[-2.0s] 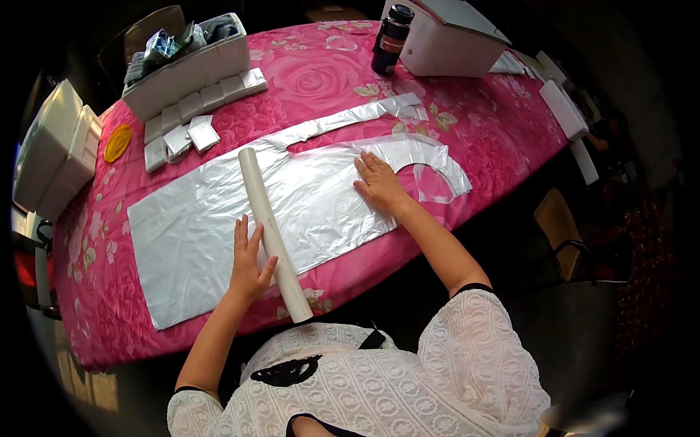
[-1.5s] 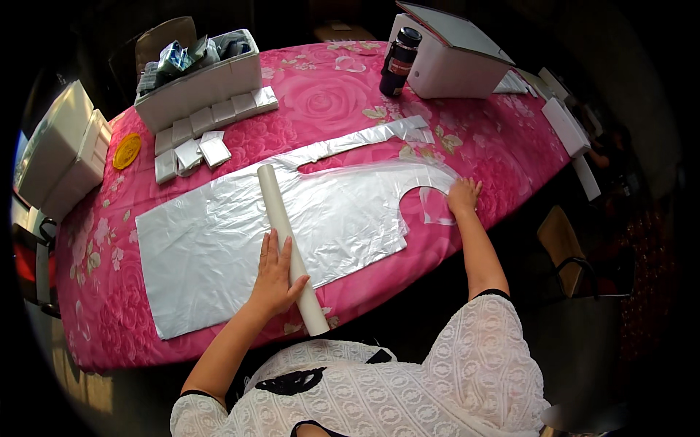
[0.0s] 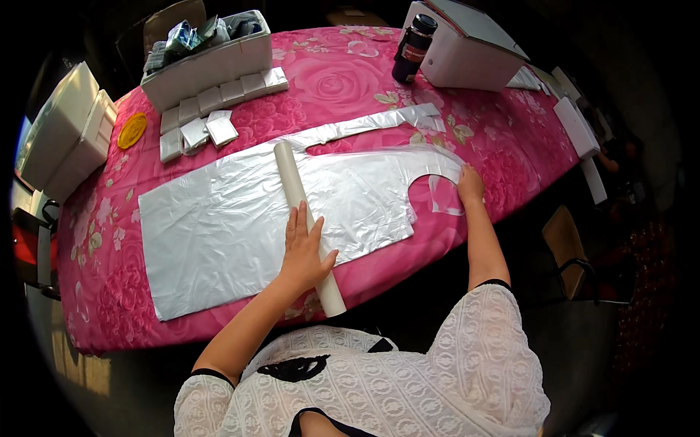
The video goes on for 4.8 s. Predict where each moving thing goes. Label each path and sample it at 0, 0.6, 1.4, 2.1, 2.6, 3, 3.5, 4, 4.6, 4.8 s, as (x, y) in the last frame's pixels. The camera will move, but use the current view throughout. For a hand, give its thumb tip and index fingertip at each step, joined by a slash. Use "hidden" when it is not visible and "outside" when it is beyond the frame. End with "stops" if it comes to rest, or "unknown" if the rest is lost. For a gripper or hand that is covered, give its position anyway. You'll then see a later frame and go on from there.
translucent plastic apron: (293, 213) (288, 216) (271, 224) (278, 223) (279, 220) (274, 222) (278, 217) stops
left hand: (333, 253)/(320, 220) (332, 251)/(323, 218) (314, 237)/(322, 237) (301, 239)/(309, 239) (283, 246)/(291, 246) (195, 270)/(202, 270) (176, 270)/(175, 264) (305, 238)/(298, 209) (312, 242)/(300, 213) (312, 244)/(299, 214)
right hand: (462, 169)/(461, 164) (439, 167)/(446, 170) (332, 225)/(326, 201) (389, 165)/(383, 163) (388, 221)/(394, 216) (330, 302)/(347, 288) (340, 295)/(355, 290) (340, 298)/(356, 290) (296, 157)/(304, 176) (320, 126)/(312, 136)

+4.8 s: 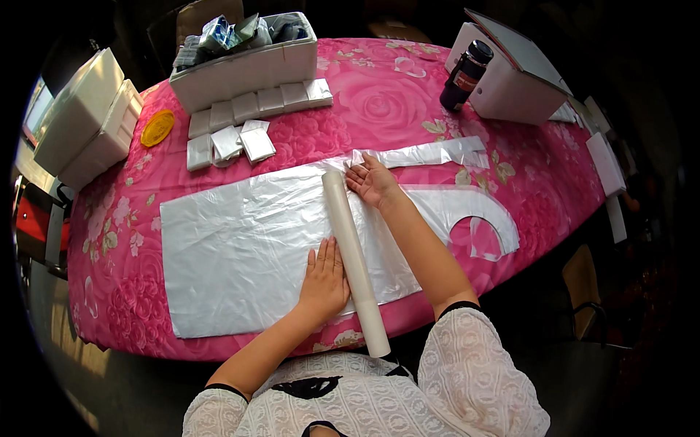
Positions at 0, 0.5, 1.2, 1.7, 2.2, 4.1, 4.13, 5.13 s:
white plastic pipe: (353, 261) (353, 261) (353, 261) (353, 261) (350, 265) (291, 248) (293, 252) (286, 319)
translucent plastic apron: (308, 240) (309, 244) (292, 247) (292, 249) (281, 254) (290, 220) (293, 224) (299, 292)
right hand: (366, 151)/(355, 159) (501, 102)/(490, 99) (303, 256)/(296, 178) (520, 107)/(505, 107) (350, 299)/(332, 269) (266, 252)/(268, 225) (271, 254)/(272, 227) (353, 208)/(357, 201)

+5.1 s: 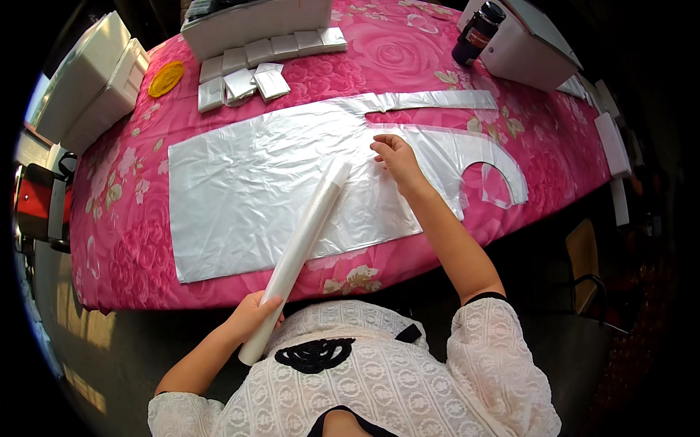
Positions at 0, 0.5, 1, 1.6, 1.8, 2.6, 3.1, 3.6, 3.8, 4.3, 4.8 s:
white plastic pipe: (295, 259) (294, 267) (275, 313) (329, 198) (329, 198) (355, 225) (320, 132) stops
translucent plastic apron: (310, 229) (307, 238) (388, 170) (330, 183) (335, 178) (328, 197) (327, 203) (329, 221) (330, 221) (326, 186) (326, 185)
left hand: (281, 298)/(284, 305) (280, 307)/(284, 311) (248, 350)/(256, 342) (330, 271)/(334, 227) (337, 289)/(336, 240) (344, 287)/(353, 252) (342, 289)/(356, 266) (324, 293)/(336, 279) (322, 275)/(332, 258) (308, 217)/(307, 202) (342, 252)/(324, 208)
right hand: (367, 144)/(371, 140) (330, 172)/(335, 179) (430, 113)/(432, 120) (347, 123)/(350, 127) (359, 115)/(360, 111) (382, 230)/(370, 206) (341, 134)/(327, 113) (351, 246)/(325, 235) (346, 242)/(329, 228) (340, 206)/(342, 210) (339, 214)/(346, 195)

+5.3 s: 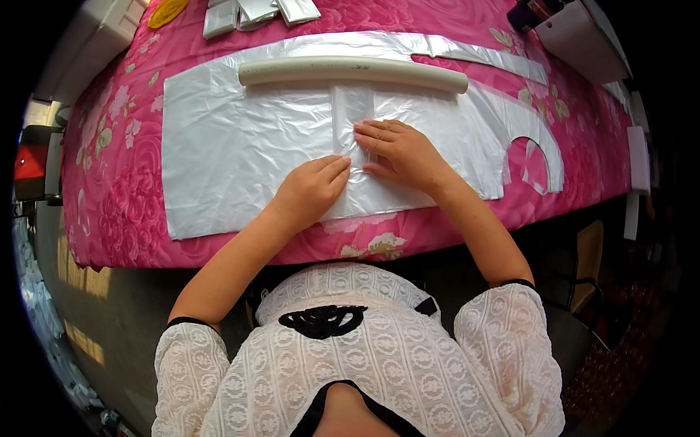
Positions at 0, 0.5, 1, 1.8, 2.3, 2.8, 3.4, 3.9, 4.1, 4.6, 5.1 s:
white plastic pipe: (353, 70) (353, 70) (353, 70) (353, 70) (353, 70) (353, 70) (353, 70) (353, 70) (352, 71) (361, 141) (395, 149)
translucent plastic apron: (355, 133) (360, 160) (359, 166) (353, 142) (356, 142) (359, 128) (269, 254) (312, 7) stops
translucent plastic apron: (317, 129) (317, 129) (317, 129) (317, 129) (317, 129) (317, 129) (317, 129) (317, 129) (317, 129) (317, 129) (389, 124)
left hand: (339, 179)/(347, 167) (344, 208)/(350, 192) (333, 200)/(349, 180) (338, 153)/(312, 115) (381, 186)/(354, 115) (319, 216)/(318, 197) (269, 265)/(265, 258) (281, 245)/(278, 218) (271, 245)/(267, 222) (349, 189)/(352, 144) (396, 191)/(402, 143)
right hand: (369, 164)/(358, 137) (383, 182)/(366, 172) (383, 185)/(370, 173) (368, 140)/(379, 155) (367, 149)/(379, 154) (335, 157)/(332, 118) (279, 243)/(275, 235) (322, 13)/(334, 9) (364, 64)/(358, 45) (398, 199)/(397, 167) (509, 125)/(515, 110)

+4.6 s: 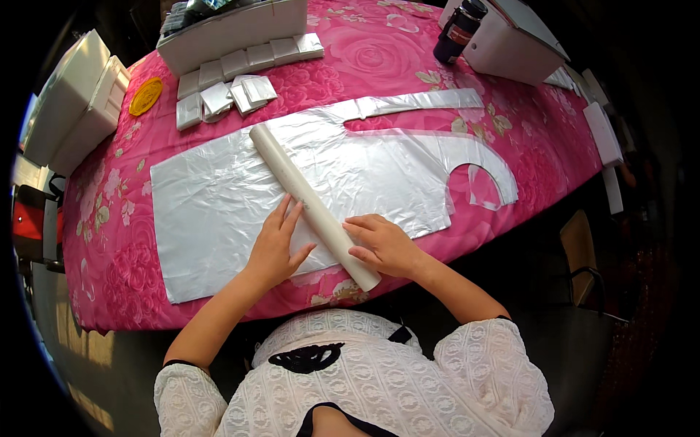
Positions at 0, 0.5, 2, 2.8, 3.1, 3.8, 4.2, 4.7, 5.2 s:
white plastic pipe: (312, 206) (342, 208) (346, 204) (346, 204) (346, 204) (344, 204) (350, 206) (358, 203) (360, 202)
translucent plastic apron: (326, 192) (338, 186) (307, 197) (306, 196) (316, 189) (312, 192) (308, 199) stops
left hand: (311, 248)/(306, 211) (351, 243)/(348, 201) (325, 213)/(330, 210) (338, 227)/(333, 223) (341, 235)/(340, 230) (282, 240)/(283, 231) (192, 255)/(189, 244) (178, 225)/(163, 208) (344, 224)/(339, 186)
right hand: (353, 249)/(349, 222) (453, 158)/(457, 142) (338, 271)/(324, 237) (387, 206)/(386, 198) (505, 158)/(506, 154) (358, 278)/(370, 271) (369, 278)/(378, 272) (377, 275)/(387, 270) (378, 278)/(387, 271)

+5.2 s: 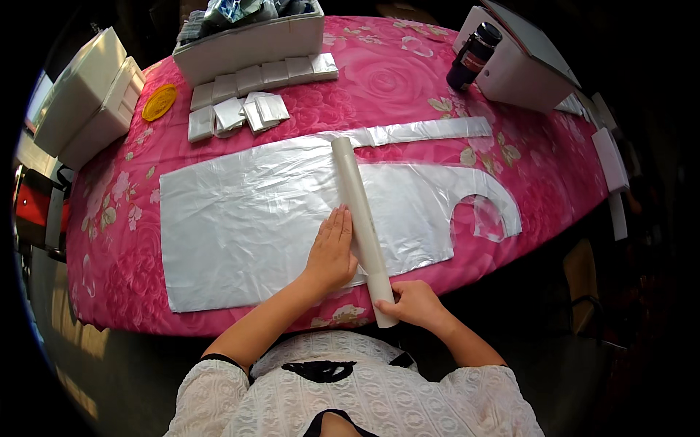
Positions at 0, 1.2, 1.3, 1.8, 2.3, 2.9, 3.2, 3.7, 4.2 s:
white plastic pipe: (364, 229) (361, 228) (361, 228) (361, 228) (361, 228) (306, 235) (240, 250) (191, 262) (176, 268)
translucent plastic apron: (312, 219) (311, 217) (311, 218) (307, 218) (287, 219) (264, 227) (221, 231) (185, 234) (169, 243)
left hand: (347, 248)/(345, 212) (355, 257)/(342, 215) (355, 256)/(342, 214) (355, 257)/(345, 215) (357, 251)/(342, 215) (233, 274)/(225, 241) (212, 316)/(200, 288) (196, 317)/(174, 292) (214, 340)/(202, 324)
right hand: (377, 304)/(387, 297) (458, 108)/(447, 100) (485, 105)/(476, 97) (269, 134)/(275, 96) (227, 299)/(194, 256) (289, 318)/(271, 293) (255, 282)/(235, 255) (182, 291)/(167, 269) (166, 271)/(155, 232)

